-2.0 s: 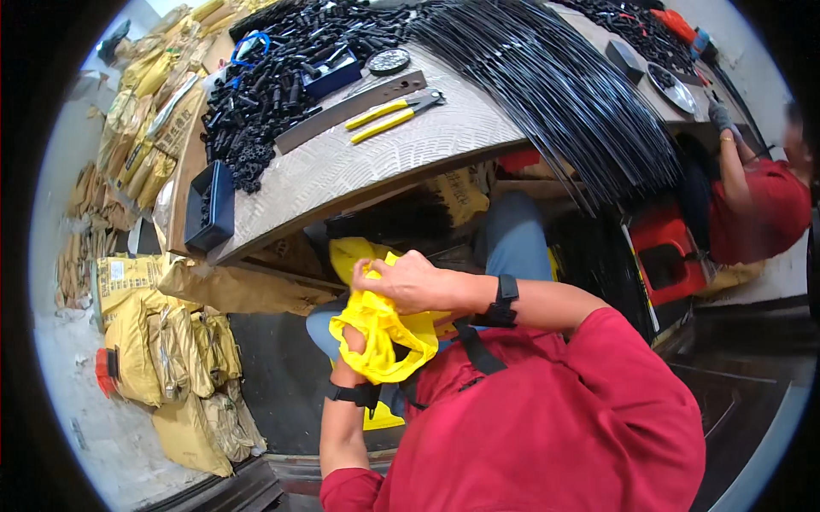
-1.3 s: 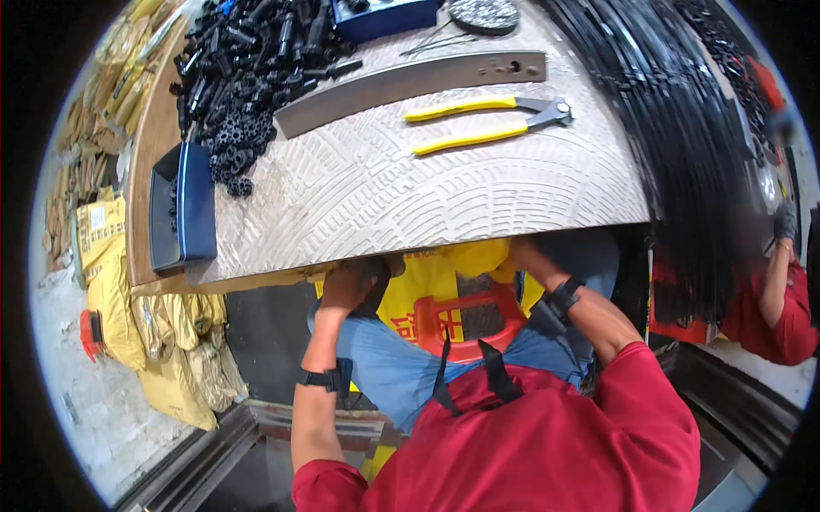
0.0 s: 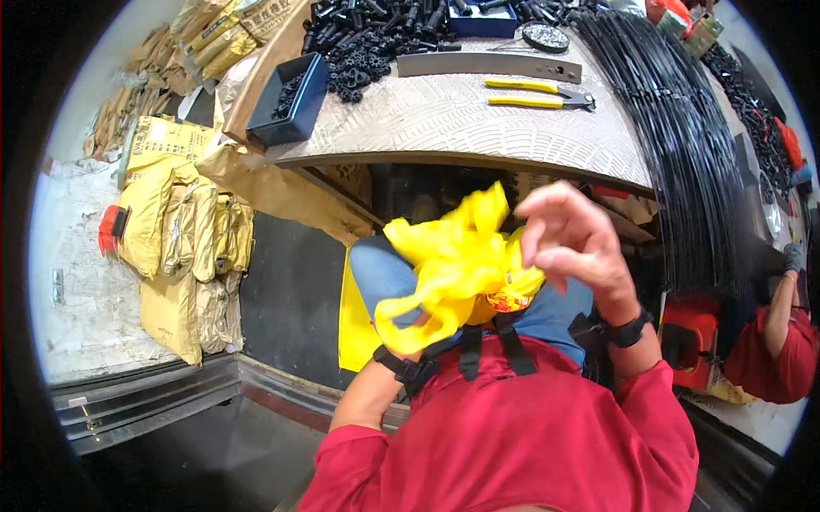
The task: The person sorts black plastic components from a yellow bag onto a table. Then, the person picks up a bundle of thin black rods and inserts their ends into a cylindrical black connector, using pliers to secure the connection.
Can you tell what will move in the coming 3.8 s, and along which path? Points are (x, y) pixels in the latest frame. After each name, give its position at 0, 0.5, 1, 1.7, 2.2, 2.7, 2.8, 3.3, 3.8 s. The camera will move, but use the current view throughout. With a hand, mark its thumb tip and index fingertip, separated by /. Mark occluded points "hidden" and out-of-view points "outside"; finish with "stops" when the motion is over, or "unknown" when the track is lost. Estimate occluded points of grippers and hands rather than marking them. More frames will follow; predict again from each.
yellow plastic bag: (459, 266) (487, 314) (457, 313) (396, 346) (374, 320) (411, 328) (417, 333) (415, 304) (382, 286)
left hand: (449, 282)/(466, 259) (451, 300)/(469, 276) (433, 304)/(451, 289) (390, 393)/(435, 365) (332, 284)/(380, 282) (382, 261)/(396, 250) (401, 274)/(407, 265) (434, 291)/(430, 267) (413, 271)/(421, 256)
right hand: (524, 273)/(509, 209) (535, 140)/(523, 148) (593, 100)/(572, 94) (419, 373)/(414, 385) (443, 203)/(424, 189) (441, 261)/(435, 253) (439, 263)/(432, 256) (441, 282)/(434, 239) (440, 272)/(435, 265)

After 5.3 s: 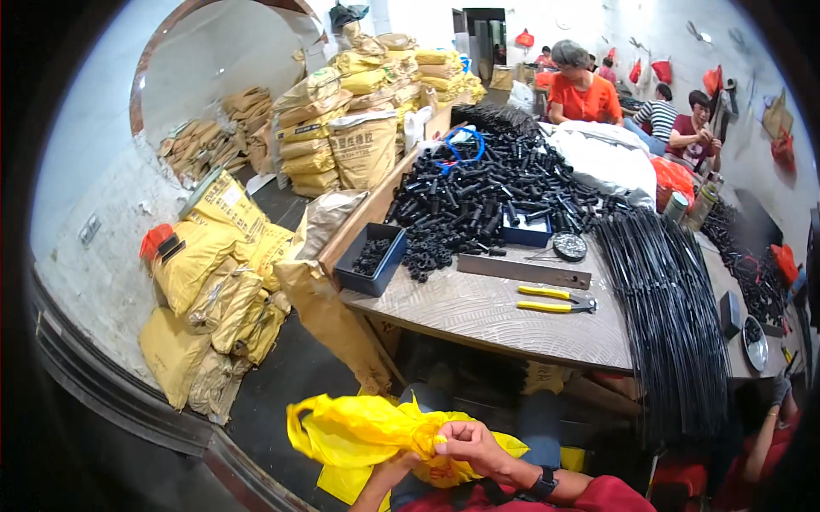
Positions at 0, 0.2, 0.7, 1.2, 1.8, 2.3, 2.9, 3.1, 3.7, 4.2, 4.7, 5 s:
yellow plastic bag: (397, 435) (383, 438) (386, 413) (423, 419) (444, 437) (449, 408) hidden hidden hidden (546, 369) stops
left hand: (417, 448)/(414, 432) (421, 479)/(402, 461) (461, 462)/(443, 437) (473, 461)/(478, 438) (475, 460)/(472, 452) (488, 434)/(483, 394) (402, 421)/(389, 401) (399, 422)/(385, 402) (401, 419)/(388, 397) (427, 449)/(419, 424) (418, 491)/(417, 488) outside
right hand: (434, 452)/(434, 448) (430, 446)/(430, 440) (433, 473)/(447, 473) (473, 472)/(473, 474) (458, 488)/(465, 498) (493, 407)/(492, 408) (531, 376)/(537, 372) (537, 377)/(541, 374) (507, 399)/(504, 400) (510, 458)/(508, 454) stops

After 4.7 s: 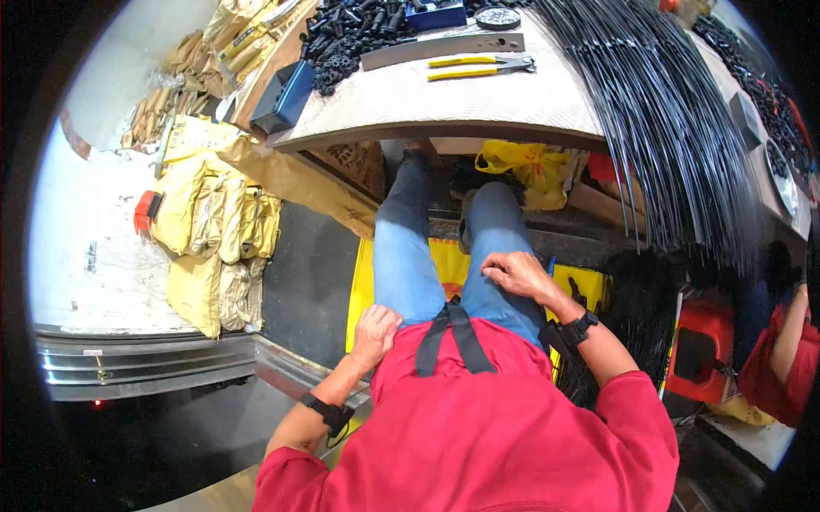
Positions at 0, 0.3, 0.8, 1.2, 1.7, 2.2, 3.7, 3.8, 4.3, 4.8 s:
left hand: (397, 325)/(395, 320) (393, 351)/(386, 357) (376, 237)/(360, 183) (382, 281)/(409, 212) (369, 269)/(398, 207) (434, 196)/(448, 183) (438, 194)/(451, 174) (430, 200)/(441, 181) (427, 206)/(436, 186) (438, 195)/(448, 175)
right hand: (488, 273)/(485, 268) (493, 273)/(490, 268) (478, 292)/(475, 283) (502, 248)/(498, 202) (474, 238)/(462, 201) (466, 262)/(457, 248) (461, 256)/(459, 250) stops

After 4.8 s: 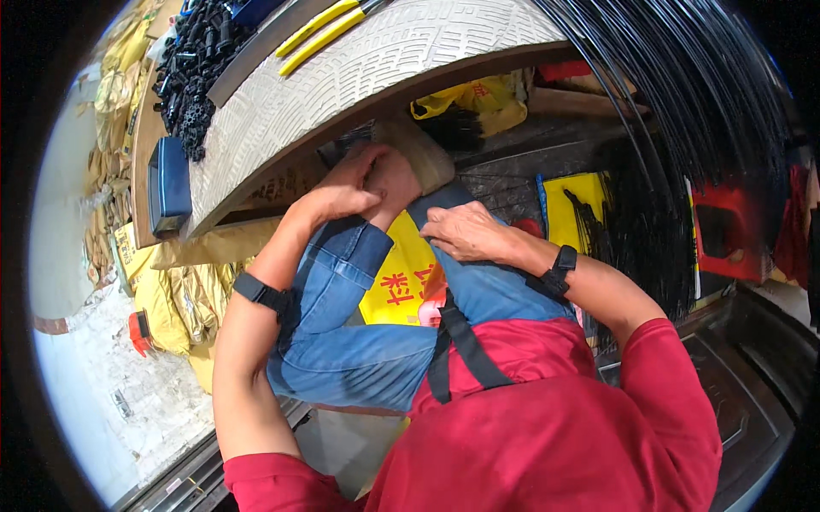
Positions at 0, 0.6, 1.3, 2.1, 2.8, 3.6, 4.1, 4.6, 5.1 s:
yellow-handled pliers: (336, 24) (336, 24) (336, 24) (336, 24) (336, 24) (336, 24) (336, 24) (328, 56) (332, 3)
left hand: (384, 189)/(384, 159) (378, 195)/(385, 165) (382, 193)/(382, 163) (378, 195)/(378, 167) (374, 196)/(372, 181) (455, 288)/(453, 283) (446, 267)/(449, 259) (454, 260)/(459, 256) (464, 260)/(466, 257)
right hand: (439, 240)/(434, 235) (442, 239)/(439, 235) (441, 240)/(437, 235) (441, 240)/(439, 236) (440, 240)/(436, 236) (554, 380)/(557, 354) outside (399, 47)/(363, 33) outside

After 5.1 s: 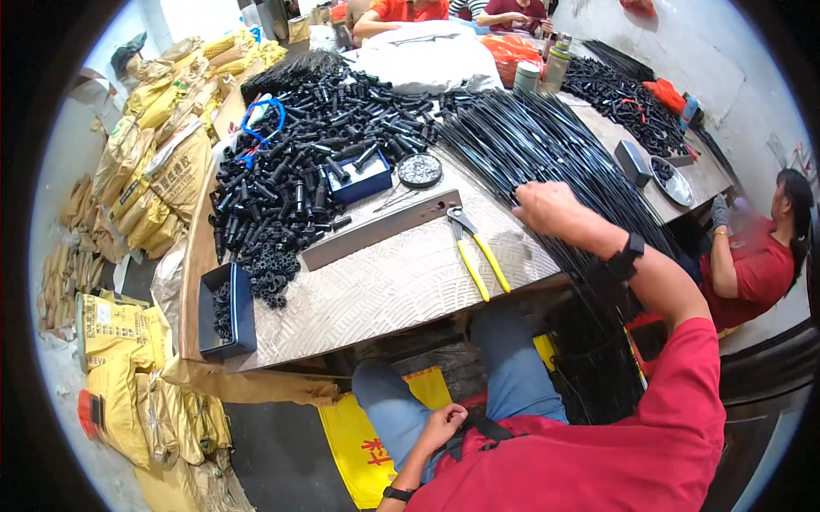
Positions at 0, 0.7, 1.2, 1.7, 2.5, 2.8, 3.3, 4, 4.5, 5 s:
bundle of thin black rods: (528, 195) (534, 188) (561, 133) (554, 79) (370, 245) (318, 252) (352, 239) (356, 218) (319, 217) (301, 272)
left hand: (464, 414)/(463, 413) (466, 415)/(467, 412) (464, 414)/(464, 411) (460, 409)/(462, 408) (344, 175)/(367, 184) (295, 188)/(323, 183) (355, 212)/(360, 172) (371, 204)/(381, 170) (320, 188)/(338, 167) (289, 221)/(296, 192)
right hand: (516, 212)/(528, 206) (529, 195)/(540, 192) (552, 126)/(558, 133) (542, 58)/(541, 55) (427, 304)/(417, 288) (507, 208)/(526, 206) (519, 205)/(527, 201) (506, 133)/(514, 137) (365, 236)/(381, 220) (561, 335)/(569, 315)

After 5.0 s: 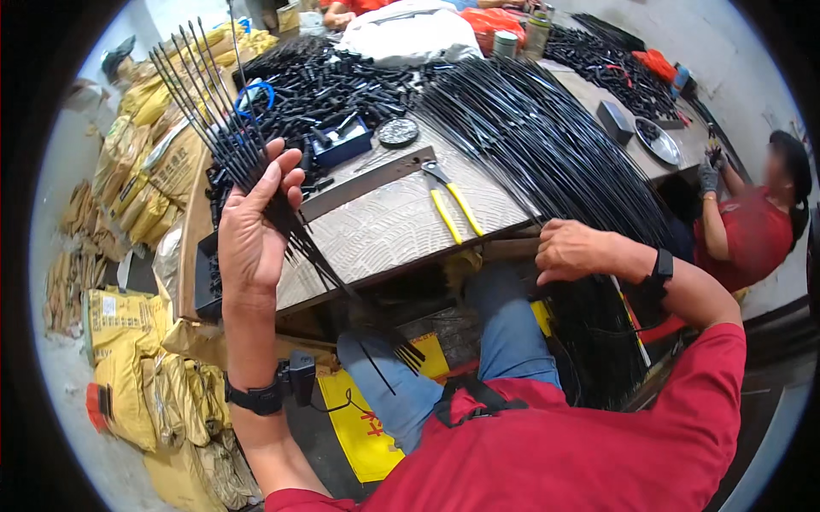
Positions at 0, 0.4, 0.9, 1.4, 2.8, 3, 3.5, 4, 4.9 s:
bundle of thin black rods: (279, 215) (321, 204) (358, 247) (352, 210) (361, 239) (362, 238) (360, 239) (367, 260) (366, 279)
left hand: (268, 170)/(276, 148) (335, 184)/(339, 154) (306, 250)/(270, 203) (343, 252)/(345, 242) (387, 285)/(378, 241) (383, 288)/(380, 246) (371, 281)/(377, 243) (366, 276)/(371, 237) (399, 298)/(365, 247)
right hand: (541, 284)/(549, 265) (489, 291)/(484, 272) (375, 281)/(362, 293) (379, 288)/(357, 290) (313, 109)/(319, 115) (337, 139)/(341, 136) (353, 159)/(350, 153) (348, 146)/(346, 146) (347, 150)/(350, 148)

